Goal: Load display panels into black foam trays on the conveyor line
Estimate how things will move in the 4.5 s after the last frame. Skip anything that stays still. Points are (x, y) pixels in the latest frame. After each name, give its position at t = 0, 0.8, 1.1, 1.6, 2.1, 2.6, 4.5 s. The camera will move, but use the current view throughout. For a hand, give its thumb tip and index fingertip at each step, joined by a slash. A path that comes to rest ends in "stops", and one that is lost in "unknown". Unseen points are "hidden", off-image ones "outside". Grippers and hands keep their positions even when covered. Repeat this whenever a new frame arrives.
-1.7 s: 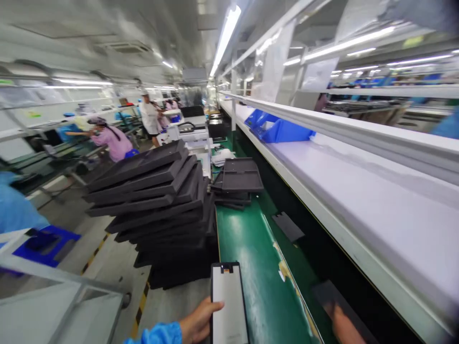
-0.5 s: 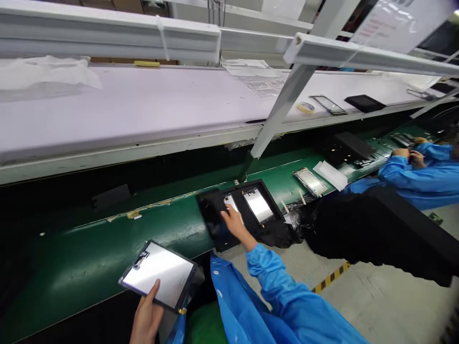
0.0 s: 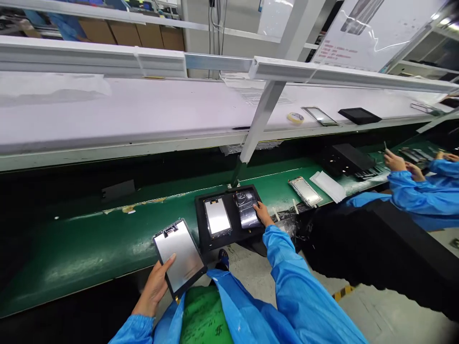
display panel with silver back: (179, 256) (214, 216) (219, 214) (218, 213) (215, 215) hidden hidden
display panel with silver back: (221, 209) (248, 208) stops
display panel with silver back: (118, 190) (118, 190) (118, 190) (118, 190) (118, 190) (158, 178) hidden
left hand: (176, 256)/(175, 248) (215, 216)/(216, 215) (214, 219)/(206, 216) (212, 216)/(208, 212) (200, 218)/(199, 210) (47, 240)/(44, 237) unknown

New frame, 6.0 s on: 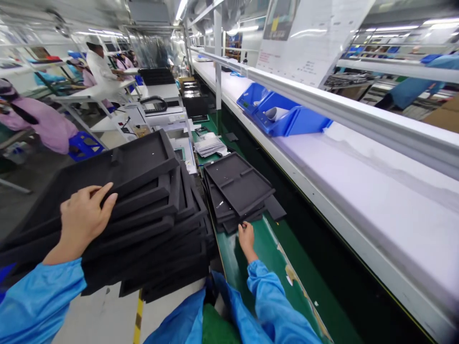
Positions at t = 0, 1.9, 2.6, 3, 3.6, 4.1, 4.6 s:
display panel with silver back: (274, 207) (274, 207) (262, 216) (264, 219) (276, 262) outside outside
black foam tray: (238, 183) (241, 195) stops
left hand: (115, 195)/(109, 184) (226, 293)/(224, 282) (285, 250)/(290, 245) (285, 249)/(289, 248) outside outside outside
right hand: (241, 225)/(243, 222) outside outside outside unknown

